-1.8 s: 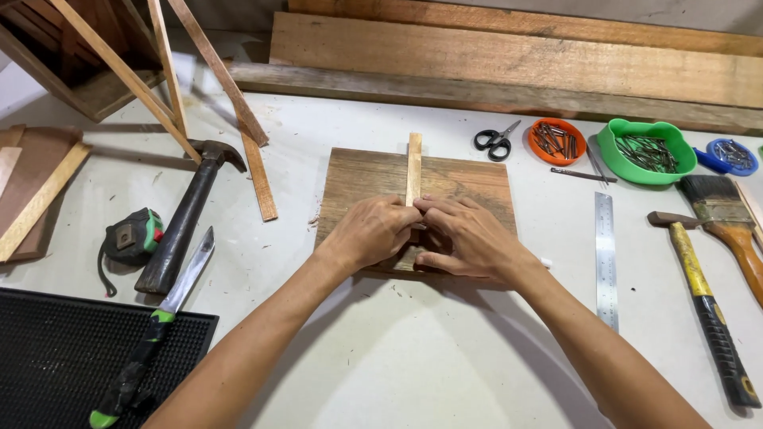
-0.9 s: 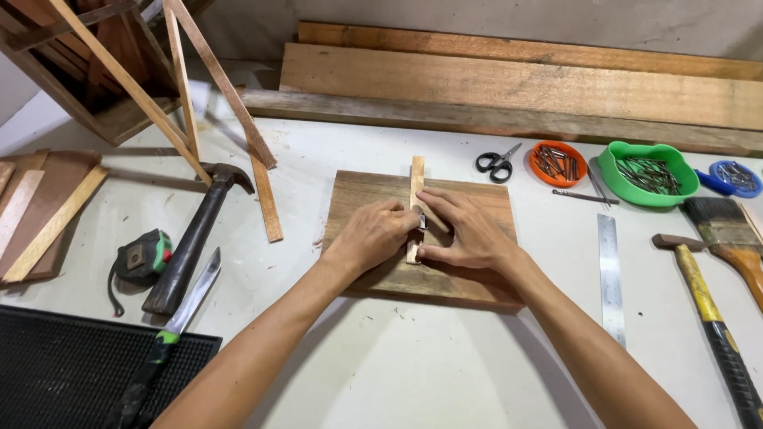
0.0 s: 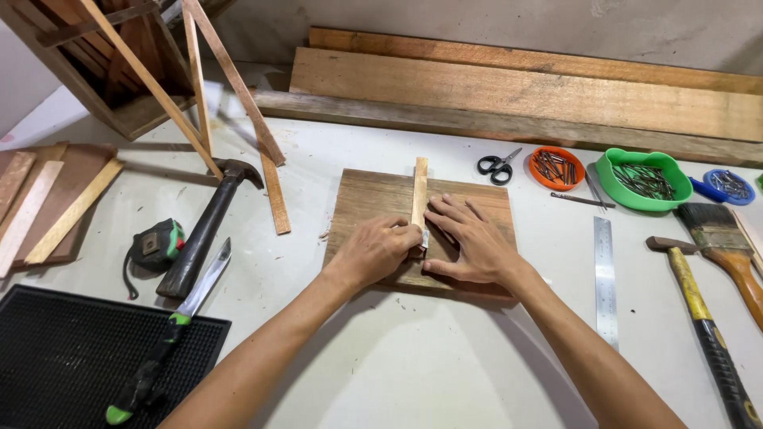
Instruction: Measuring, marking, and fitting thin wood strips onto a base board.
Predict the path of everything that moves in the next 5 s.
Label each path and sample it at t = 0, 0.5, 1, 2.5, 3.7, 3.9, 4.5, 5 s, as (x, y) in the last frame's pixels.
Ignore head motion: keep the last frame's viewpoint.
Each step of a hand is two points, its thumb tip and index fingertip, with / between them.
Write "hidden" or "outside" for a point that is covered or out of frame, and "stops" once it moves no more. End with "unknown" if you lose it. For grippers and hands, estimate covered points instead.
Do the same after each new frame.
short thin wood strip: (418, 207) (424, 198) (420, 185) (419, 220) (421, 181) (421, 208) (424, 244) (408, 232)
folded piece of reddish sandpaper: (423, 240) (428, 238) (418, 215) (279, 283) (279, 283) (279, 283) (279, 283) (284, 270)
left hand: (415, 243)/(412, 240) (419, 238)/(414, 242) (413, 205)/(414, 205) (354, 272)/(346, 253) (418, 197)/(412, 197) (416, 215)/(418, 212) (421, 252)/(419, 249) (343, 252)/(322, 229)
right hand: (425, 270)/(427, 211) (432, 258)/(435, 224) (428, 237)/(422, 198) (403, 302)/(402, 251) (421, 236)/(419, 181) (421, 266)/(415, 198) (420, 301)/(424, 238) (354, 283)/(347, 223)

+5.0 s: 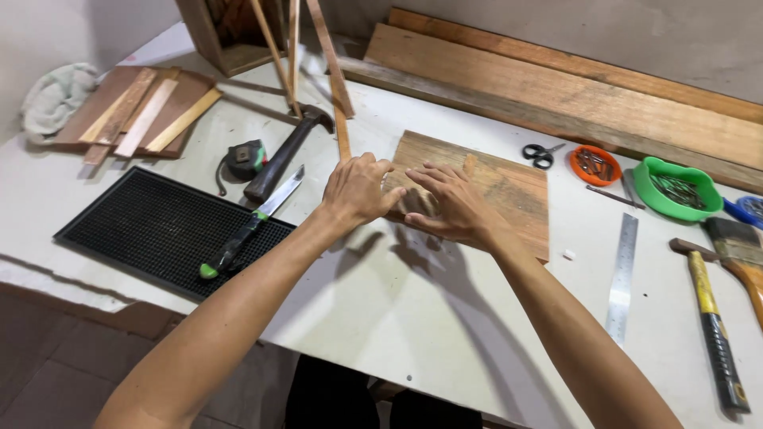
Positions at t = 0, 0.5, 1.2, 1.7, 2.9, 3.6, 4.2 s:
short thin wood strip: (469, 167) (469, 167) (469, 167) (464, 193) (465, 201) (461, 195) (463, 194)
folded piece of reddish sandpaper: (339, 211) (345, 201) (460, 213) (457, 218) (466, 190) (454, 226) (468, 169)
left hand: (402, 192)/(387, 172) (335, 213)/(327, 197) (448, 204)/(452, 214) (447, 219)/(456, 212) (454, 188)/(463, 185) (451, 228)/(452, 222) (464, 164)/(463, 167)
right hand: (406, 221)/(408, 171) (352, 215)/(340, 174) (471, 230)/(478, 218) (453, 236)/(465, 185) (454, 247)/(485, 172) (452, 245)/(473, 174) (452, 239)/(486, 165)

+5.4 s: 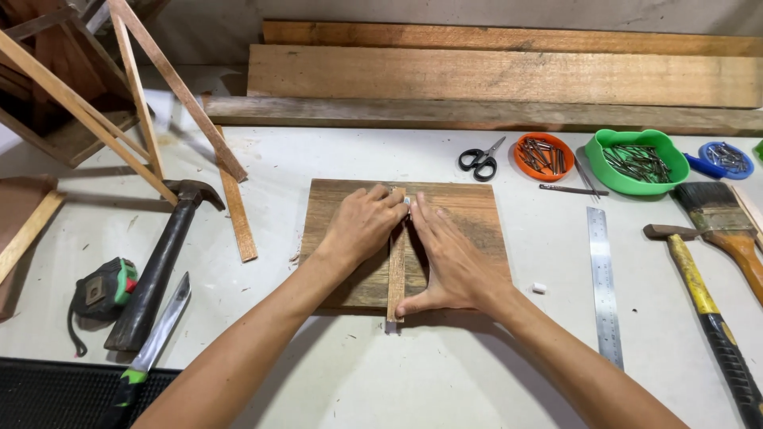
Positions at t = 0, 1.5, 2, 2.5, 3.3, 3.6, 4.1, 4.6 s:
folded piece of reddish sandpaper: (407, 203) (397, 230) (396, 263) (398, 246) (399, 249) (397, 293) (398, 221) (399, 185)
left hand: (391, 212)/(395, 208) (402, 235)/(392, 223) (406, 266)/(390, 264) (402, 243)/(388, 244) (401, 248)/(390, 250) (404, 298)/(392, 300) (398, 218)/(387, 219) (402, 181)/(391, 183)
right hand: (398, 320)/(419, 203) (400, 311)/(407, 210) (404, 313)/(406, 219) (400, 314)/(404, 217) (403, 318)/(409, 218) (408, 319)/(411, 220) (400, 321)/(411, 216) (400, 315)/(416, 206)

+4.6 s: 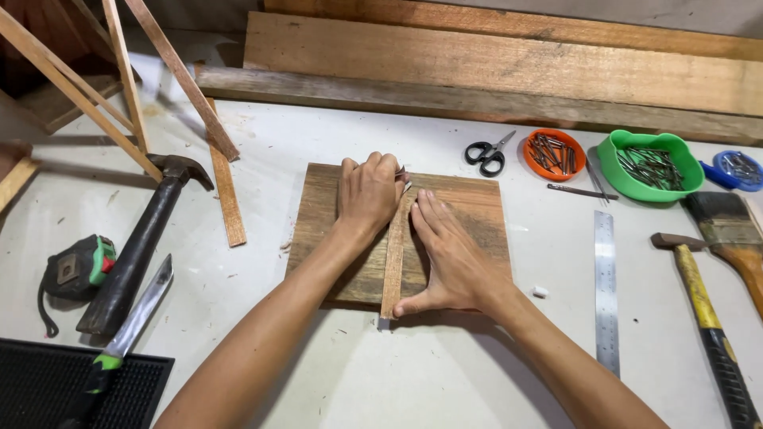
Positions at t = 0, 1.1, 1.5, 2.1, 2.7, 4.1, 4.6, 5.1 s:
short thin wood strip: (396, 250) (398, 233) (401, 227) (401, 240) (397, 216) (403, 189) stops
folded piece of reddish sandpaper: (403, 179) (388, 275) (397, 296) (401, 236) (403, 249) (285, 275) (204, 255) (213, 254)
left hand: (406, 174)/(394, 176) (386, 267)/(388, 259) (390, 314)/(401, 298) (397, 249)/(400, 245) (394, 257)/(390, 252) (269, 292)/(277, 274) (189, 251)/(188, 235) (202, 278)/(193, 272)
right hand: (397, 318)/(419, 203) (423, 281)/(412, 253) (417, 298)/(411, 261) (411, 312)/(412, 242) (406, 292)/(411, 248) (306, 271)/(303, 263) (219, 266)/(219, 234) (213, 273)/(227, 261)

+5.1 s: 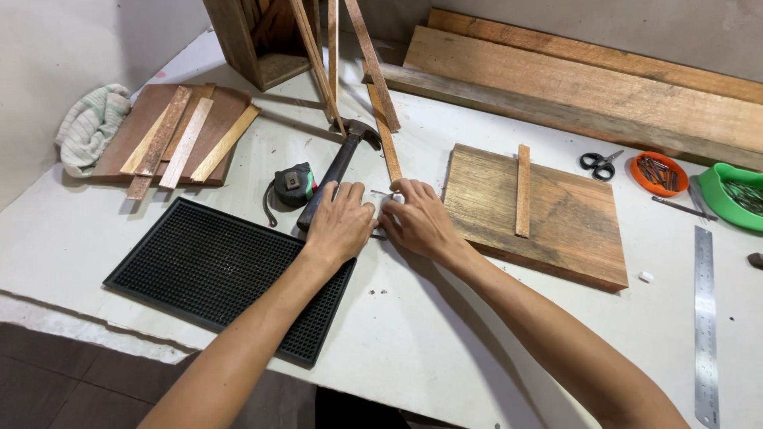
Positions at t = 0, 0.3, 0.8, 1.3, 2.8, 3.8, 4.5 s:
short thin wood strip: (523, 191) (523, 191) (523, 191) (515, 202) (491, 177) (370, 176) (450, 204)
folded piece of reddish sandpaper: (381, 205) (376, 209) (367, 216) stops
left hand: (369, 221)/(361, 216) (386, 239)/(371, 212) (482, 248)/(471, 226) (528, 219)/(501, 217) (467, 212)/(467, 209) (353, 205)/(366, 221) (446, 243)/(437, 217)
right hand: (379, 219)/(389, 213) (392, 235)/(393, 215) (517, 252)/(513, 221) (543, 222)/(537, 201) (504, 233)/(501, 204) (379, 227)/(362, 195) (462, 228)/(457, 207)

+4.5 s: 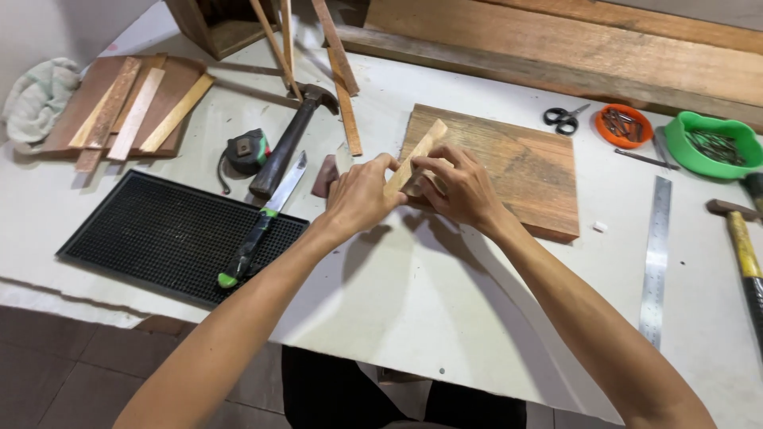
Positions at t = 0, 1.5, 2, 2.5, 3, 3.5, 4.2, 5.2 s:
short thin wood strip: (412, 161) (505, 86) (492, 94) stops
left hand: (403, 197)/(395, 172) (476, 80)/(479, 85) (468, 89)/(473, 90) (469, 87)/(473, 83) (471, 101)/(468, 97) (484, 158)/(465, 160) (612, 206)/(586, 200) outside
right hand: (422, 182)/(415, 160) (528, 97)/(529, 93) (514, 103)/(513, 103) (511, 108)/(510, 103) (522, 123)/(519, 118) (529, 176)/(533, 177) (655, 244)/(658, 236) outside

